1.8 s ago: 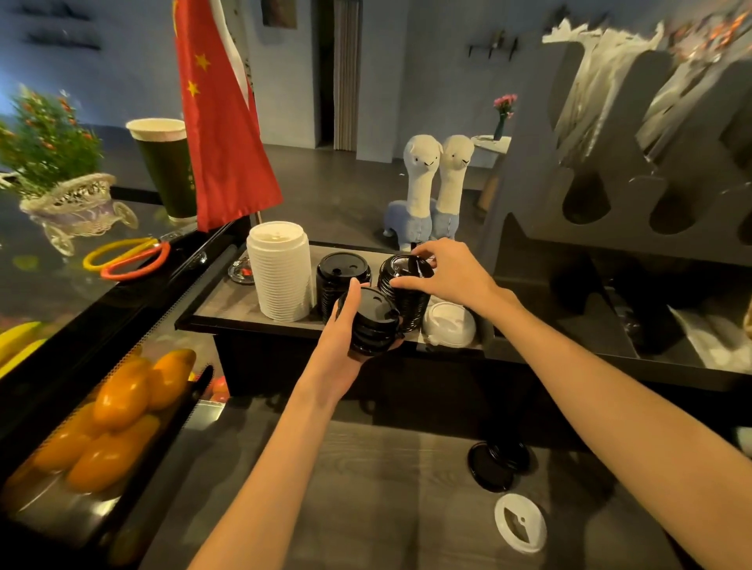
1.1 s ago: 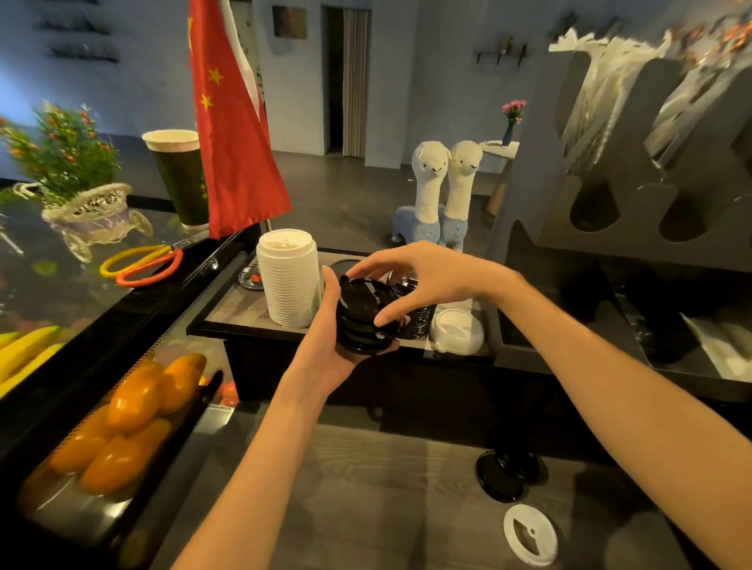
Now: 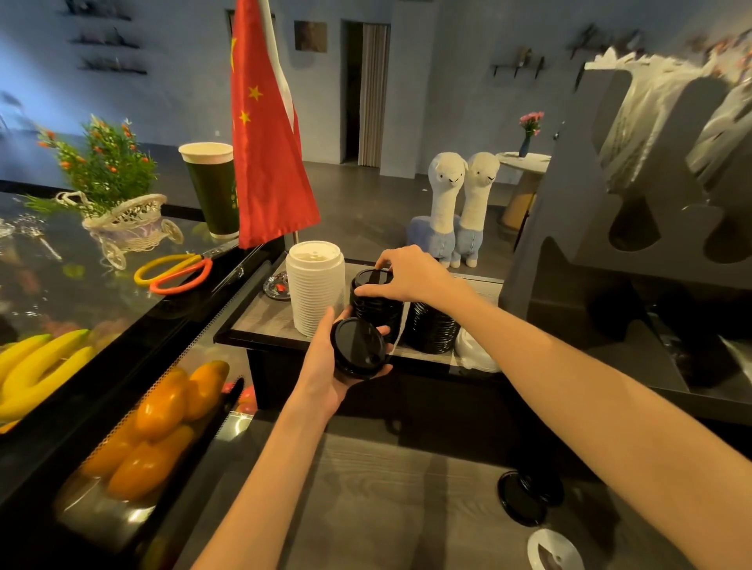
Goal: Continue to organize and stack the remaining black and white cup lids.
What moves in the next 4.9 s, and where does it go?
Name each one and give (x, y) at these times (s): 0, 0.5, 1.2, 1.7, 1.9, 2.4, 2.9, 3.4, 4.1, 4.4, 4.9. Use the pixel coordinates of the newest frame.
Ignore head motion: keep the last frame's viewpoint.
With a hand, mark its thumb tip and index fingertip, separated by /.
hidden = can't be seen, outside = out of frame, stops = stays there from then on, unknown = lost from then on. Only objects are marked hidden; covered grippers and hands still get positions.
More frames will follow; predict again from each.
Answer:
handful of black cup lids: (358, 347) (358, 346) (367, 281) (378, 278) (376, 281) (379, 284) hidden hidden hidden hidden hidden
white cup lid: (555, 554) (555, 554) (555, 554) (555, 554) (555, 554) (555, 554) (555, 554) (555, 554) outside outside (535, 557)
black cup lid: (544, 487) (544, 487) (544, 487) (544, 487) (544, 487) (544, 487) (544, 487) (544, 487) (515, 543) (507, 553) (451, 514)
black cup lid: (522, 499) (522, 499) (522, 499) (522, 499) (522, 499) (522, 499) (522, 499) (522, 499) (485, 528) (483, 529) (480, 533)
left hand: (335, 308)/(359, 305) (336, 308)/(365, 311) (319, 279)/(367, 295) (347, 304)/(351, 291) (350, 309)/(358, 293) (346, 310)/(355, 298) (443, 421)/(453, 423) (528, 523)/(532, 479) outside/(493, 520) outside/(508, 513) (474, 548)/(442, 492)
right hand: (355, 289)/(380, 266) (355, 300)/(379, 266) (371, 288)/(359, 250) (366, 279)/(386, 255) (365, 287)/(381, 260) (375, 261)/(388, 257) (546, 442)/(539, 441) (538, 534)/(554, 488) outside/(525, 550) outside/(543, 560) outside/(531, 520)

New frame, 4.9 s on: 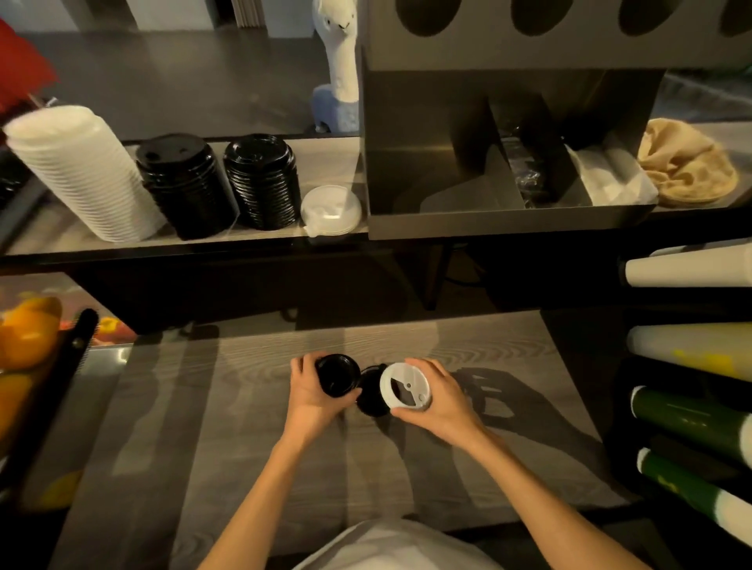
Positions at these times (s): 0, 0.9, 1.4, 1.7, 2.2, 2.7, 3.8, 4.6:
white cup lid: (404, 388) (52, 105) (39, 118) (42, 118) (44, 120) (44, 120) hidden hidden
black cup lid: (336, 375) (47, 219) (29, 201) (29, 200) (37, 200) outside (193, 95) (258, 138)
left hand: (358, 396)/(327, 359) (87, 226)/(47, 199) (50, 192)/(2, 142) (49, 190)/(4, 143) (61, 197)/(2, 138) (46, 199)/outside (154, 79)/(142, 75) (222, 206)/(212, 156)
right hand: (392, 411)/(406, 360) (47, 147)/(71, 74) (37, 148)/(54, 88) (48, 148)/(57, 97) (35, 141)/(84, 126) (21, 117)/(42, 81) (188, 106)/(175, 38) (261, 144)/(259, 109)

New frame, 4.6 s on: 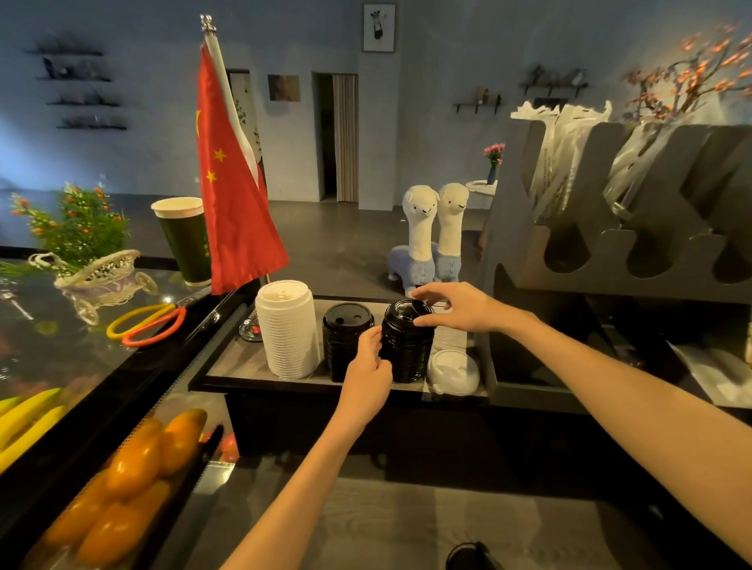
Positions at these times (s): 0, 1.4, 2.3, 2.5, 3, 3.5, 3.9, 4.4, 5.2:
black cup lid: (471, 558) outside (438, 527) (430, 474) (376, 333) (354, 309) (346, 311) stops
left hand: (383, 364)/(380, 325) outside (425, 500)/(434, 504) (415, 468)/(416, 468) (365, 340)/(364, 340) (312, 324)/(331, 322) (314, 317)/(321, 316) (314, 328)/(320, 322) (327, 330)/(342, 326)
right hand: (415, 320)/(412, 293) outside/(478, 552) (461, 556)/(423, 471) (434, 515)/(425, 431) (378, 357)/(377, 299) (364, 317)/(348, 283) (356, 317)/(339, 293) (347, 320)/(337, 299) (349, 328)/(346, 292)

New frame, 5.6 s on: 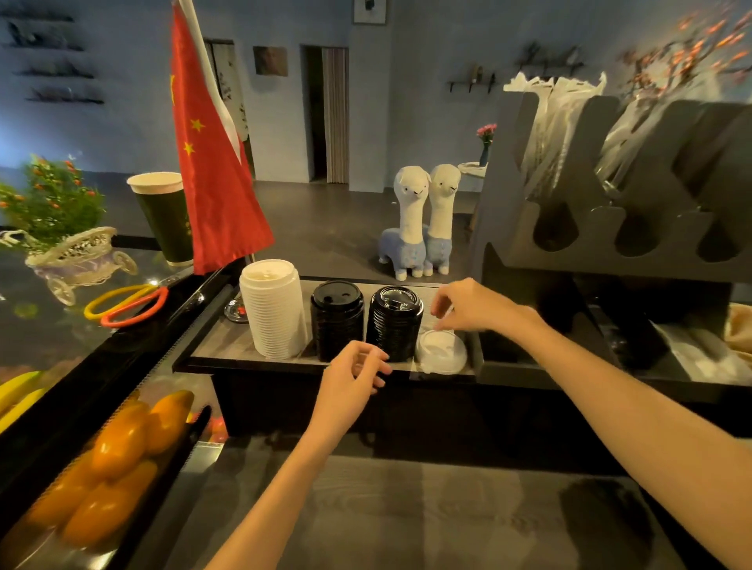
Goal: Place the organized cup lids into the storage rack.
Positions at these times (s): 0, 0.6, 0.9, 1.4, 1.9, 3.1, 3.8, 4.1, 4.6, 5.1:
translucent cup lid: (441, 351) (438, 351) (438, 353) (436, 364) (469, 329) outside outside outside outside outside
left hand: (379, 353)/(386, 356) (392, 365)/(401, 368) (401, 366)/(408, 371) (405, 359)/(407, 367) (452, 321)/(454, 318) outside outside outside outside (617, 222)/(608, 209)
right hand: (436, 327)/(436, 314) (442, 375)/(437, 331) (430, 376)/(438, 335) (438, 399)/(426, 326) (481, 329)/(475, 298) outside outside outside/(749, 224) outside (690, 139)/(668, 143)

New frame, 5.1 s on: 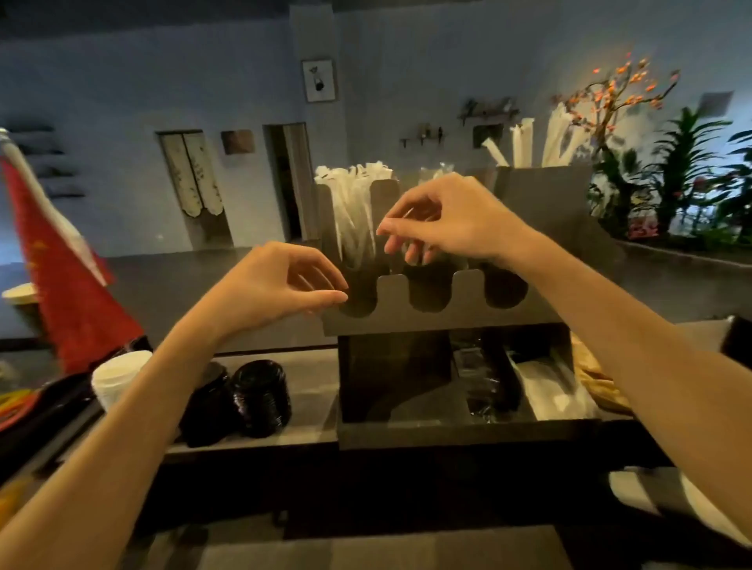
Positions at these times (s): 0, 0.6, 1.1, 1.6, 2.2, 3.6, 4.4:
stack of glossy black lids: (261, 398) (261, 398) (256, 400) (264, 400) (246, 388) (510, 200) (513, 226)
left hand: (344, 301)/(346, 287) (224, 428)/(232, 414) (233, 437)/(232, 413) (232, 435)/(232, 415) (215, 354)/(226, 369) (467, 239)/(471, 239) (496, 271)/(498, 259)
right hand: (388, 224)/(385, 226) (245, 371)/(266, 356) (254, 363)/(286, 384) (259, 368)/(290, 382) (249, 336)/(267, 355) (525, 154)/(521, 193) (501, 206)/(511, 182)

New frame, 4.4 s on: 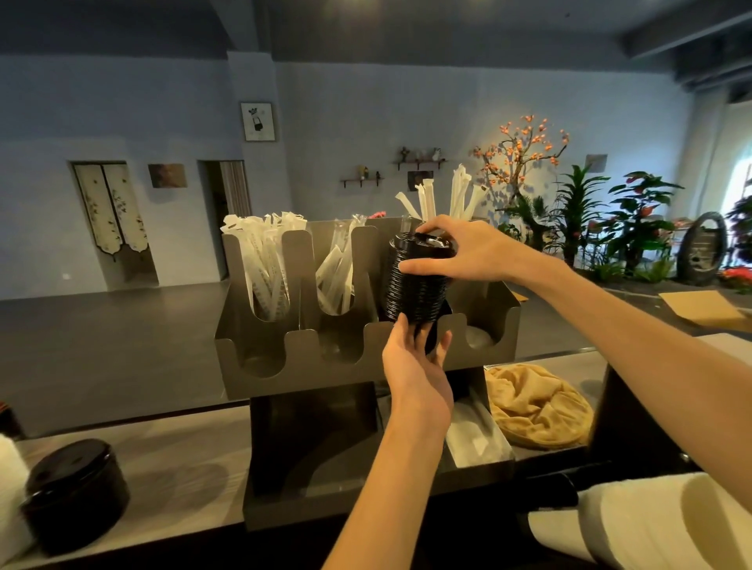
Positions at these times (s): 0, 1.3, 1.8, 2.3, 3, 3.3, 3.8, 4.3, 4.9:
stack of glossy black lids: (417, 279) (410, 310) (408, 313) (408, 318) (411, 318) (405, 316) (405, 316) hidden hidden
left hand: (405, 321)/(409, 309) (415, 385)/(417, 362) (403, 379)/(402, 364) (382, 361)/(390, 355) (385, 356)/(401, 352) (375, 353)/(393, 346) (177, 397)/(207, 398) (1, 556)/(23, 548) outside/(5, 542)
right hand: (405, 260)/(417, 235) (387, 297)/(404, 265) (388, 305)/(401, 272) (395, 322)/(398, 282) (410, 317)/(402, 280) (399, 283)/(395, 261) (222, 331)/(214, 318) (57, 505)/(78, 449) (24, 561)/(61, 454)

